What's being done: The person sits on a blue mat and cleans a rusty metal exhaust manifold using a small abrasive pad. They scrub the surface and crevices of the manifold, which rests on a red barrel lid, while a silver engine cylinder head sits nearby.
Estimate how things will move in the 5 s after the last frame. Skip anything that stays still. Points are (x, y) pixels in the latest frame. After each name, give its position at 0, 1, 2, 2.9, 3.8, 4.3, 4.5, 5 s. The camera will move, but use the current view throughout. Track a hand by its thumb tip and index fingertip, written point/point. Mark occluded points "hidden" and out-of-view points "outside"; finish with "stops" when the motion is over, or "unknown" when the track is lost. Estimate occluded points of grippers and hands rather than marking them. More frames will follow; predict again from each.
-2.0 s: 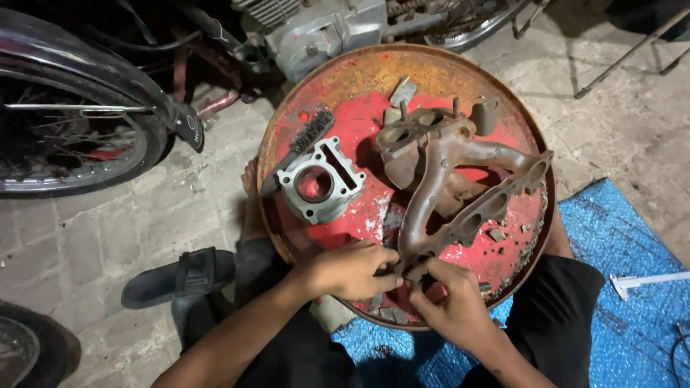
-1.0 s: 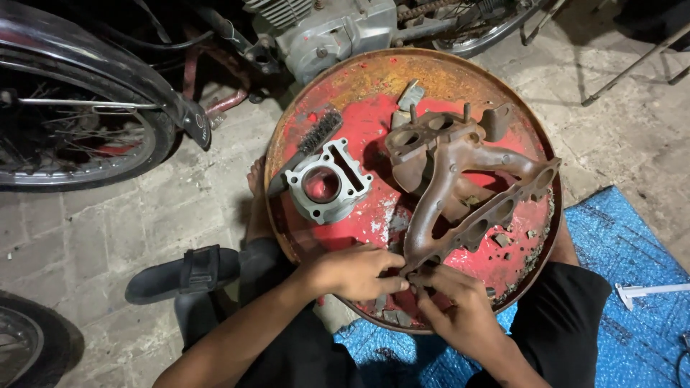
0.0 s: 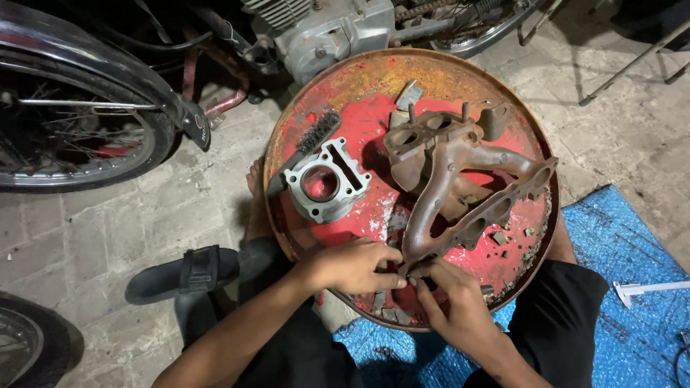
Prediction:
left hand: (398, 285)/(395, 258) (400, 289)/(383, 285) (399, 285)/(398, 261) (400, 283)/(400, 272) (396, 282)/(395, 274) stops
right hand: (418, 288)/(418, 280) (421, 297)/(422, 294) (421, 296)/(421, 282) (412, 288)/(426, 289) (413, 290)/(424, 292) (415, 291)/(416, 284) stops

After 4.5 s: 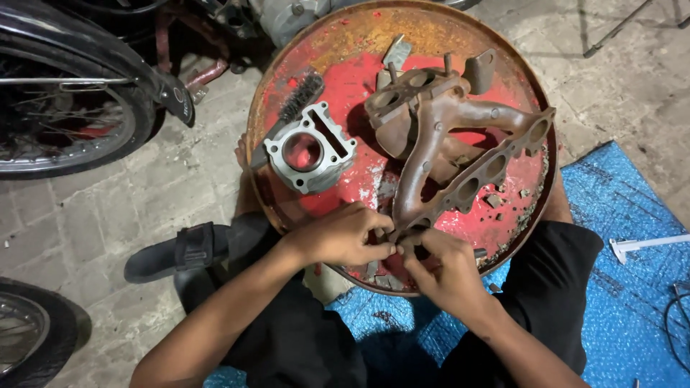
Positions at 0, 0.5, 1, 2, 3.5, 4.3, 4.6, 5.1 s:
rusty exhaust manifold: (455, 138) (454, 138) (454, 140) (471, 141) (455, 88) (453, 89) (455, 87) (464, 90)
small abrasive pad: (408, 242) (407, 246) (405, 240) (375, 221) hidden hidden hidden hidden
left hand: (386, 251)/(386, 240) (385, 253)/(386, 243) (384, 249)/(387, 239) (367, 220)/(359, 219) (393, 190)/(391, 175) stops
right hand: (408, 258)/(407, 249) (409, 262)/(408, 252) (403, 249)/(409, 251) (374, 229)/(380, 227) (394, 192)/(412, 193) (398, 190)/(412, 194) stops

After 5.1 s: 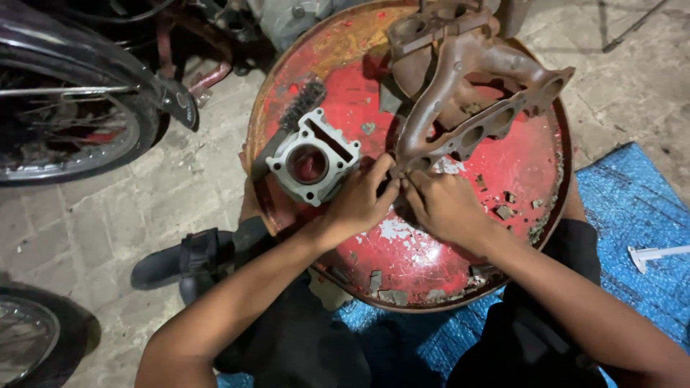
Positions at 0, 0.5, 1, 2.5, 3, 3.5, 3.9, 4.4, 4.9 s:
rusty exhaust manifold: (471, 81) (465, 87) (469, 85) (467, 91) (466, 91) (473, 94) (464, 92) (470, 105) (477, 93)
left hand: (398, 187)/(396, 172) (398, 206)/(393, 195) (398, 202)/(389, 193) (396, 198)/(392, 188) (398, 199)/(394, 189) (395, 203)/(392, 193) (391, 204)/(390, 186) (395, 203)/(390, 185) (393, 190)/(388, 165)
right hand: (407, 189)/(420, 196) (409, 198)/(423, 207) (409, 205)/(423, 209) (403, 199)/(418, 211) (403, 205)/(416, 213) (404, 198)/(413, 200) (409, 195)/(413, 190) (406, 204)/(414, 198) (403, 183)/(408, 175)

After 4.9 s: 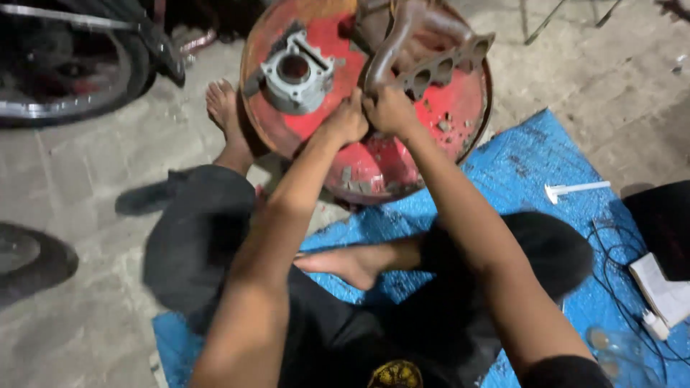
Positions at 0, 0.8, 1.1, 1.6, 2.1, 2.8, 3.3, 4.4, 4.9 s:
rusty exhaust manifold: (423, 41) (418, 49) (415, 47) (416, 48) (399, 37) (415, 36) (415, 33) stops
left hand: (359, 124)/(356, 102) (357, 123)/(356, 107) (358, 131)/(357, 105) (360, 122)/(366, 104) (367, 104)/(359, 107) (360, 105)/(363, 105) (362, 106)/(366, 104) (365, 104)/(368, 96) (365, 104)/(368, 93)
right hand: (367, 106)/(371, 105) (363, 108)/(364, 106) (366, 118)/(367, 120) (367, 125)/(367, 132) (369, 121)/(370, 131) (371, 112)/(372, 119) (370, 110)/(373, 113) (371, 109)/(371, 107) (370, 109)/(370, 106)

